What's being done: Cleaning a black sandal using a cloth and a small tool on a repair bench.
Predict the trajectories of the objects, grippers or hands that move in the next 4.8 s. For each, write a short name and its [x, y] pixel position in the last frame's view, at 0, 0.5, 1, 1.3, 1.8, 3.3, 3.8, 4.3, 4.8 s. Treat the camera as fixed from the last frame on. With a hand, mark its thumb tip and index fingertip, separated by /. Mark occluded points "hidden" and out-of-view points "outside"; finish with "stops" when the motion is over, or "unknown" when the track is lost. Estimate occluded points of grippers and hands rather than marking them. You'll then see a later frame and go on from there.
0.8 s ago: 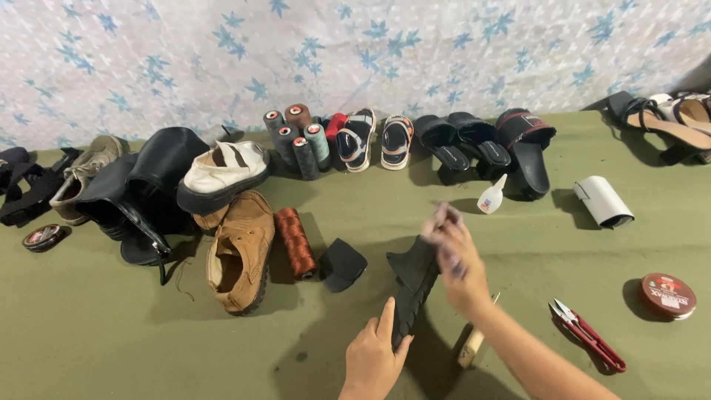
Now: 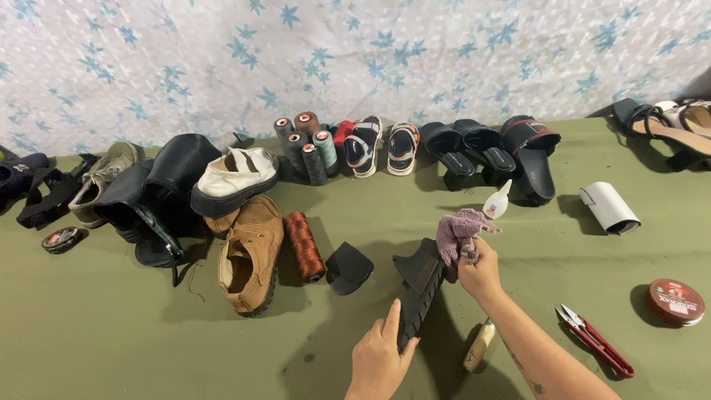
black slide sandal: [418, 289] [411, 307] [417, 301] [419, 287] [422, 284] [361, 368] [406, 300] [394, 298] [397, 298]
mauve cleaning cloth: [459, 236] [409, 256] [414, 259] [459, 233] [521, 219] [425, 366] [445, 298] [412, 260] [413, 241]
left hand: [415, 340]/[396, 301] [412, 341]/[394, 306] [415, 337]/[394, 304] [414, 340]/[396, 300] [411, 337]/[393, 302] [351, 375]/[339, 342] [380, 335]/[377, 342] [424, 353]/[386, 301] [420, 356]/[392, 300]
right hand: [470, 253]/[464, 257] [418, 287]/[399, 282] [452, 257]/[433, 249] [474, 232]/[476, 212] [542, 207]/[551, 191] [421, 351]/[420, 347] [444, 303]/[439, 281] [413, 274]/[412, 269] [415, 257]/[415, 256]

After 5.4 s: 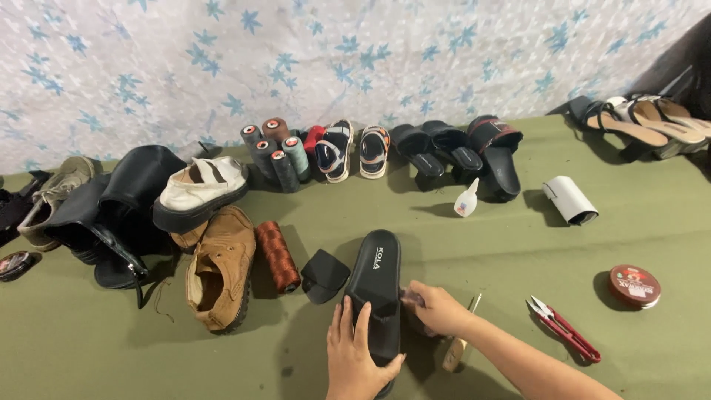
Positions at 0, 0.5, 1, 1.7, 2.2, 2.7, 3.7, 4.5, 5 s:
mauve cleaning cloth: [412, 299] [397, 254] [394, 220] [386, 279] [405, 261] [412, 252] [408, 289] [381, 269] [406, 232]
right hand: [414, 299]/[412, 301] [393, 269]/[391, 259] [388, 249]/[379, 234] [406, 295]/[384, 289] [419, 279]/[404, 271] [421, 272]/[402, 264] [418, 289]/[397, 288] [382, 287]/[371, 284] [404, 242]/[406, 239]

